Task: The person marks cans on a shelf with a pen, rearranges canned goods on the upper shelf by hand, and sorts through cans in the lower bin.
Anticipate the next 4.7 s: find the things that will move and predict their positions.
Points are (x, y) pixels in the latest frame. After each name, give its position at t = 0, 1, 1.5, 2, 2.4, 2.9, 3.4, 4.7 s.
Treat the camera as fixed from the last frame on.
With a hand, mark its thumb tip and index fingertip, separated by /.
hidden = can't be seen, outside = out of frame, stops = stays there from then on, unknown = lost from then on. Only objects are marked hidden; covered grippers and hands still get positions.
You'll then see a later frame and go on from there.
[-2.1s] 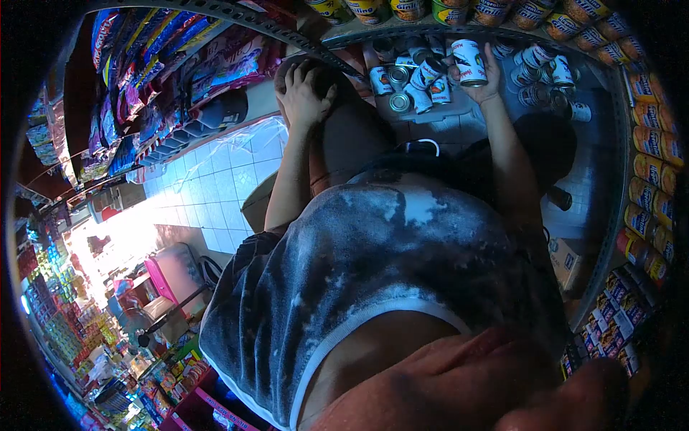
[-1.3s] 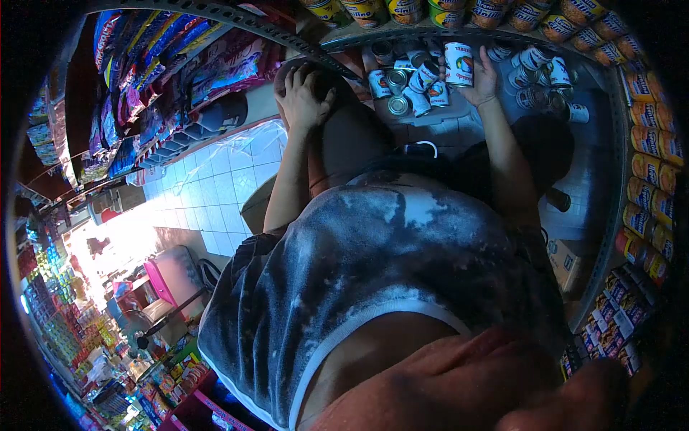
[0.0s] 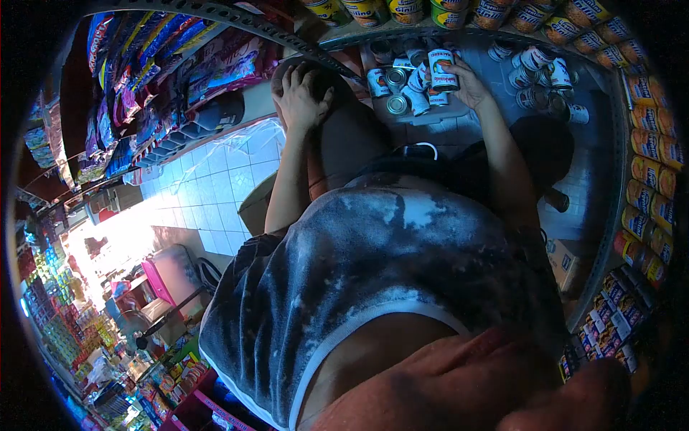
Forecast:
white mackerel can: (442, 69) (435, 81) (416, 96) (437, 77) (443, 70) (420, 101) (413, 119) (413, 134)
white Hokkaido mackerel can: hidden hidden (455, 76) (455, 76) (455, 76) (455, 76) (455, 76) (456, 62)
left hand: (331, 91)/(313, 68) (330, 89)/(314, 69) (330, 89)/(315, 69) (331, 88)/(315, 68) (333, 88)/(313, 67) (367, 100)/(338, 56) (404, 134)/(407, 96) (397, 144)/(404, 117)
right hand: (442, 66)/(433, 59) (428, 76)/(425, 64) (410, 108)/(404, 87) (438, 62)/(422, 65) (459, 49)/(438, 51) (423, 68)/(411, 84) (412, 81)/(398, 98) (470, 54)/(484, 48)

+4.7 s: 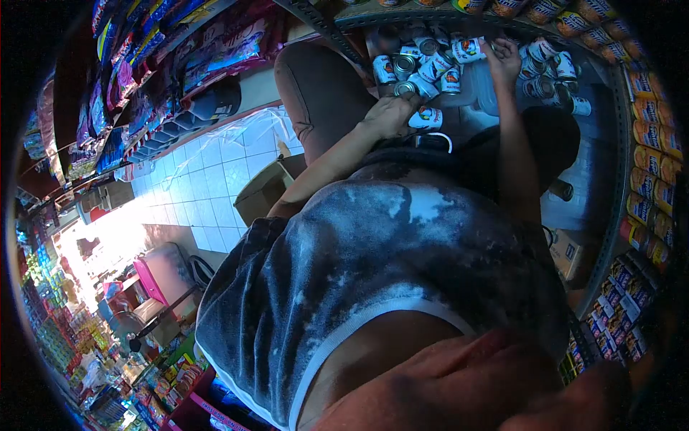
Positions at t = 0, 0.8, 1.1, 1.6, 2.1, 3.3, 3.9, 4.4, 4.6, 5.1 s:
white Hokkaido mackerel can: (467, 50) (475, 65) (500, 71) hidden hidden hidden hidden hidden hidden hidden
left hand: (409, 128)/(416, 101) (413, 130)/(416, 103) (415, 129)/(421, 102) (414, 125)/(422, 102) (415, 115)/(420, 105) (418, 115)/(423, 105) (416, 113)/(423, 105) (414, 114)/(423, 108) stops
right hand: (480, 43)/(493, 39) (471, 47)/(467, 42) (486, 52)/(478, 28) unknown

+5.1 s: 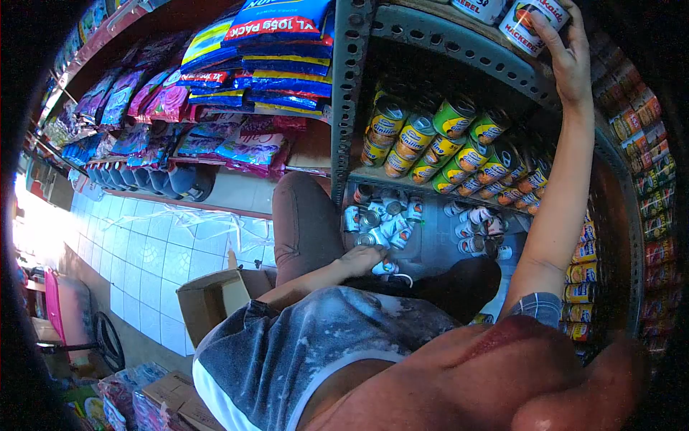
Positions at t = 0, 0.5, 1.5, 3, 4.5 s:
white mackerel can: (384, 267) (384, 267) (384, 268) (388, 261) (382, 236)
left hand: (373, 262)/(383, 256) (375, 262)/(383, 257) (375, 261)/(381, 260) (383, 272)/(389, 250) (387, 251)/(373, 230)
right hand: (536, 13)/outside (537, 13)/outside (531, 28)/outside (503, 187)/(510, 173) (401, 248)/(397, 231)

